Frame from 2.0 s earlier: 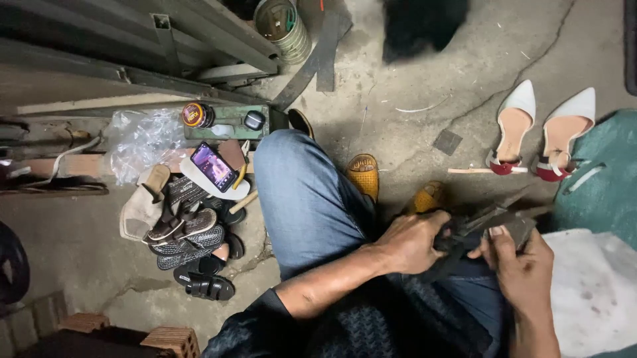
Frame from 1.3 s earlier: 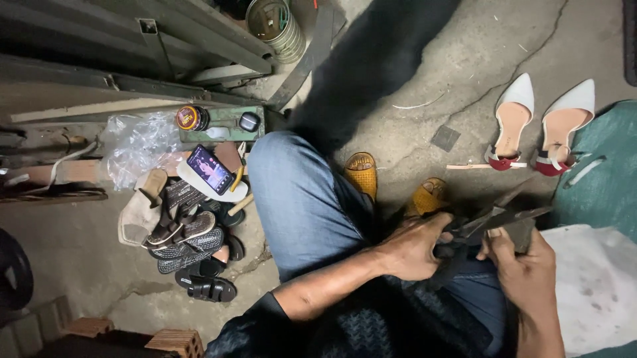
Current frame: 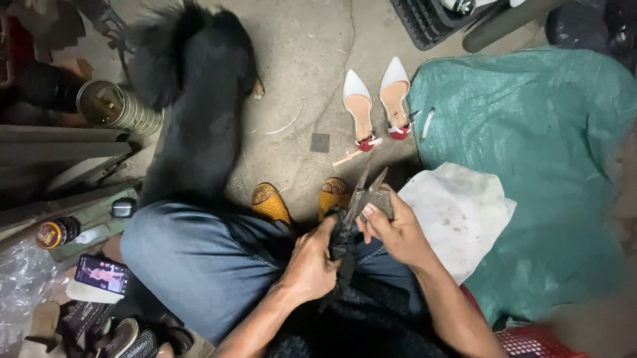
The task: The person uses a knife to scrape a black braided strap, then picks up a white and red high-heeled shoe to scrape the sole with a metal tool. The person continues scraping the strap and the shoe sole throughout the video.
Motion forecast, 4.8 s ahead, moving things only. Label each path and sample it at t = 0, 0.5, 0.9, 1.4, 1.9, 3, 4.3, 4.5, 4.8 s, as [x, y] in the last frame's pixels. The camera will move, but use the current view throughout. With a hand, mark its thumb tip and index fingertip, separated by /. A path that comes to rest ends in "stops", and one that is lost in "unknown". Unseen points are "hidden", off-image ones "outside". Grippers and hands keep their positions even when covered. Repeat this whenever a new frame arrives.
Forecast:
small dark rubber heel piece: [378, 204] [376, 209] [377, 210] [389, 209] [384, 214] [391, 216] [381, 189] stops
left hand: [333, 259]/[337, 219] [336, 260]/[338, 216] [329, 257]/[334, 229] [343, 271]/[338, 217] [334, 262]/[337, 226] [334, 277]/[339, 227] [332, 267]/[330, 216] stops
right hand: [368, 209]/[361, 203] [368, 220]/[365, 224] [365, 220]/[355, 210] [378, 222]/[374, 224] [371, 229]/[372, 232] [377, 229]/[380, 231] [373, 199]/[368, 199] [369, 201]/[365, 200] [368, 199]/[366, 202]

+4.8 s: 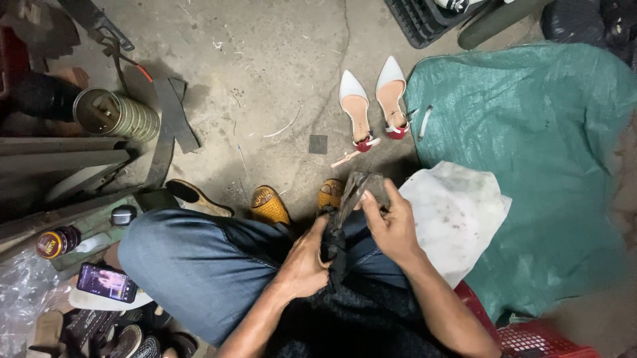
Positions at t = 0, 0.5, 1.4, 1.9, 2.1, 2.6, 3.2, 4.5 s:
small dark rubber heel piece: [373, 190] [360, 201] [375, 201] [373, 209] stops
left hand: [327, 263]/[333, 219] [338, 258]/[338, 222] [336, 258]/[342, 229] [332, 264]/[333, 228] [325, 269]/[333, 219] [321, 260]/[333, 229] [326, 256]/[333, 213] [327, 258]/[330, 228]
right hand: [364, 197]/[362, 200] [357, 212]/[357, 211] [366, 210]/[363, 205] [364, 219]/[360, 217] [365, 217]/[361, 215] [364, 215]/[367, 218] [367, 216]/[365, 217] [362, 220]/[360, 214]

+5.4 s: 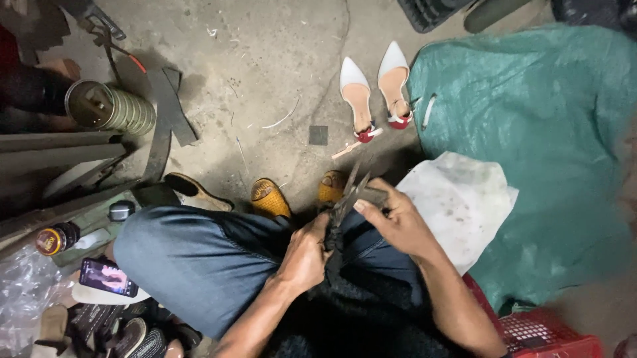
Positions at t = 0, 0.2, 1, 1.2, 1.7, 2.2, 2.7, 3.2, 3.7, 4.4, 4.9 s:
small dark rubber heel piece: [372, 196] [372, 195] [374, 202] [376, 201] [376, 205] [378, 203] [371, 211] [368, 205] [364, 211] [369, 203] [370, 211]
left hand: [337, 248]/[333, 227] [338, 251]/[335, 239] [326, 253]/[332, 227] [327, 253]/[333, 225] [328, 254]/[330, 223] [330, 249]/[331, 222] [326, 257]/[328, 218] [325, 250]/[327, 235] [330, 255]/[327, 214] [327, 248]/[328, 219] [328, 253]/[328, 211]
right hand: [359, 206]/[361, 205] [359, 206]/[360, 205] [361, 212]/[360, 209] [363, 209]/[363, 210] [361, 213]/[362, 217] [364, 211]/[364, 213] [358, 221]/[356, 219] [357, 214]/[354, 212] [354, 220]/[349, 218] [358, 215]/[362, 218] [360, 223]/[355, 225]

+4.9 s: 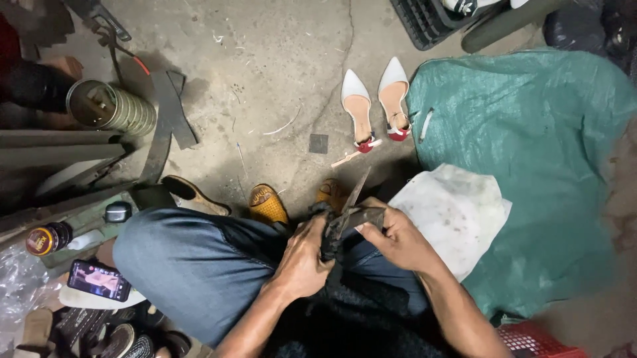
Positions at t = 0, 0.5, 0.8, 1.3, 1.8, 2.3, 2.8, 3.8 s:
small dark rubber heel piece: [370, 217] [370, 212] [377, 209] [382, 210] [381, 208] [374, 216] [383, 205] [378, 201]
left hand: [327, 258]/[329, 216] [324, 255]/[328, 231] [330, 270]/[333, 217] [334, 263]/[335, 216] [330, 257]/[333, 224] [331, 259]/[331, 220] [333, 263]/[338, 216] [326, 248]/[329, 212]
right hand: [360, 228]/[355, 230] [360, 223]/[368, 228] [367, 221]/[366, 225] [371, 220]/[366, 223] [367, 222]/[372, 225] [360, 227]/[362, 228] [367, 218]/[367, 216] [364, 211]/[364, 213]

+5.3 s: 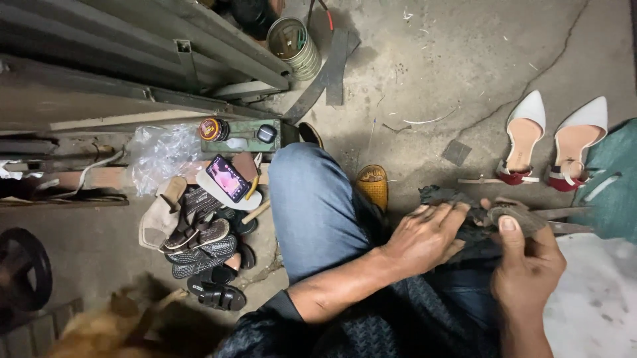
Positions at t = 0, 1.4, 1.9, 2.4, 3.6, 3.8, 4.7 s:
large scissors with black cloth-wrapped handles: [490, 220] [452, 145] [449, 142] [479, 166] [407, 202] [381, 194] [405, 217]
small dark rubber heel piece: [516, 218] [473, 139] [469, 131] [507, 150] [482, 180] [483, 176] [494, 196]
left hand: [457, 240]/[461, 203] [436, 173]/[415, 167] [424, 175]/[411, 164] [443, 176]/[440, 172] [403, 206]/[404, 198] [381, 198]/[396, 199] [397, 257]/[417, 220]
right hand: [508, 225]/[509, 210] [471, 145]/[464, 144] [469, 136]/[463, 134] [505, 154]/[498, 148] [480, 183]/[476, 174] [498, 190]/[503, 185] [482, 205]/[490, 189]

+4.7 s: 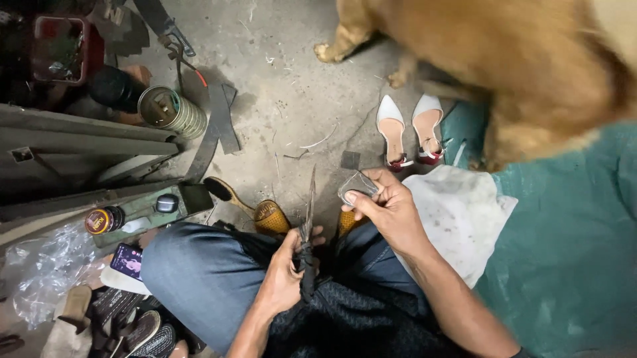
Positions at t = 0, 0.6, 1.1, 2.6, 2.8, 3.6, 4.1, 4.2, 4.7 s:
large scissors with black cloth-wrapped handles: [307, 231] [319, 221] [329, 215] [326, 212] [317, 204] [332, 213] stops
left hand: [313, 269]/[317, 229] [318, 257]/[323, 221] [323, 255]/[320, 213] [331, 243]/[319, 217] [318, 235]/[311, 209] [330, 247]/[321, 207] [330, 250]/[326, 211] [330, 249]/[326, 211] [330, 248]/[327, 219]
right hand: [352, 199]/[354, 183] [352, 189]/[347, 181] [352, 190]/[349, 181] [342, 197]/[343, 203] [356, 184]/[353, 189] [359, 190]/[357, 193] [356, 191]/[355, 196] [354, 191]/[353, 196] [352, 194]/[350, 198]

